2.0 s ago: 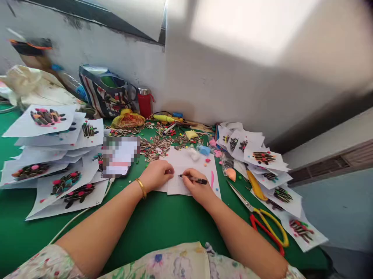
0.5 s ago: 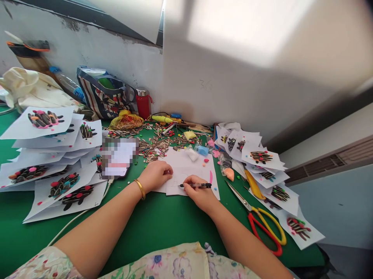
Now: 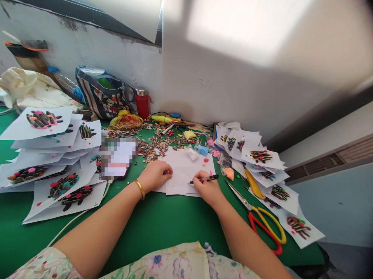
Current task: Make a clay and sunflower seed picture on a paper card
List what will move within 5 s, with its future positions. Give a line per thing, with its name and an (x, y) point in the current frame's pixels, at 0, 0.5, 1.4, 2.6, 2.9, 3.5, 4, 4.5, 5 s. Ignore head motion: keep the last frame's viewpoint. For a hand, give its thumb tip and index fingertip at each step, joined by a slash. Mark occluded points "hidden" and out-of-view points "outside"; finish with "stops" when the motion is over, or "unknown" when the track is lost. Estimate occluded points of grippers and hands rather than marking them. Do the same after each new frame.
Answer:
black pen: (204, 179) (208, 177) (193, 184) (199, 182) (199, 182) (200, 182) (201, 181) (203, 180) (203, 179)
right hand: (195, 179)/(195, 183) (198, 175)/(196, 178) (183, 183)/(180, 184) (189, 183)/(187, 186) (190, 184)/(187, 187) (190, 183)/(189, 187) (191, 182)/(189, 185) (194, 180)/(192, 183) (195, 181)/(193, 184)

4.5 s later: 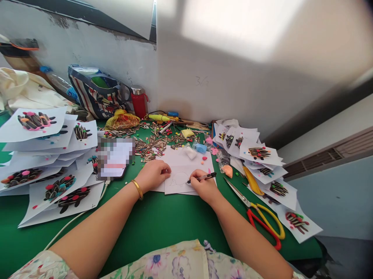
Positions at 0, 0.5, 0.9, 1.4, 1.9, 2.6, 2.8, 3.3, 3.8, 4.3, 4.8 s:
black pen: (202, 178) (202, 178) (202, 177) (203, 177) (205, 175) (204, 175) (204, 175) (194, 182) (190, 181) stops
right hand: (192, 179)/(191, 182) (193, 180)/(192, 183) (193, 179)/(192, 182) (194, 178)/(192, 182) (196, 175)/(194, 178) (196, 174)/(194, 177) (196, 174)/(194, 177) (184, 180)/(180, 179) (181, 180)/(176, 179) (182, 183)/(176, 184) (181, 184)/(175, 185)

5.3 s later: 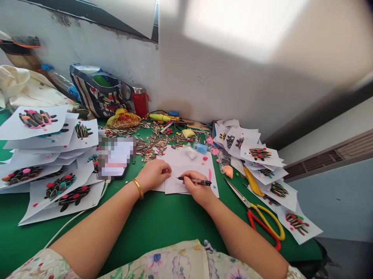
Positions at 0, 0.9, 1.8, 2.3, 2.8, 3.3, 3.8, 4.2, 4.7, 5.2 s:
right hand: (185, 178)/(180, 177) (185, 177)/(180, 176) (187, 172)/(184, 174) (188, 172)/(184, 174) (188, 172)/(184, 173) (188, 172)/(185, 174) (188, 172)/(185, 174) (189, 171)/(186, 172) (186, 173)/(184, 175) (185, 174)/(183, 176)

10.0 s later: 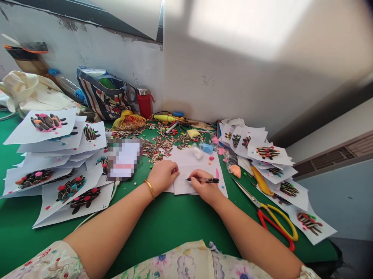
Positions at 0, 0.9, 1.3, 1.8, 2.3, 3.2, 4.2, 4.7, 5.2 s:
right hand: (193, 178)/(190, 180) (194, 176)/(191, 178) (194, 176)/(192, 177) (194, 175)/(191, 176) (194, 174)/(191, 175) (195, 175)/(192, 176) stops

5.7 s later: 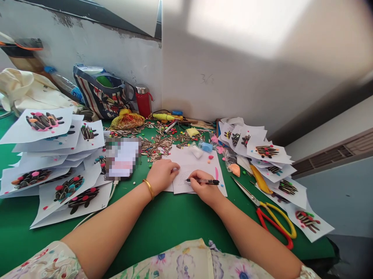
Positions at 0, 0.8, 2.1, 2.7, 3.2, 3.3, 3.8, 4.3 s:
black pen: (203, 181) (204, 180) (206, 176) (208, 175) stops
right hand: (192, 179)/(189, 181) (194, 178)/(191, 180) (197, 174)/(194, 176) (198, 172)/(196, 174) (199, 172)/(196, 174) (199, 172)/(197, 173) (200, 171)/(197, 174) (199, 168)/(197, 166)

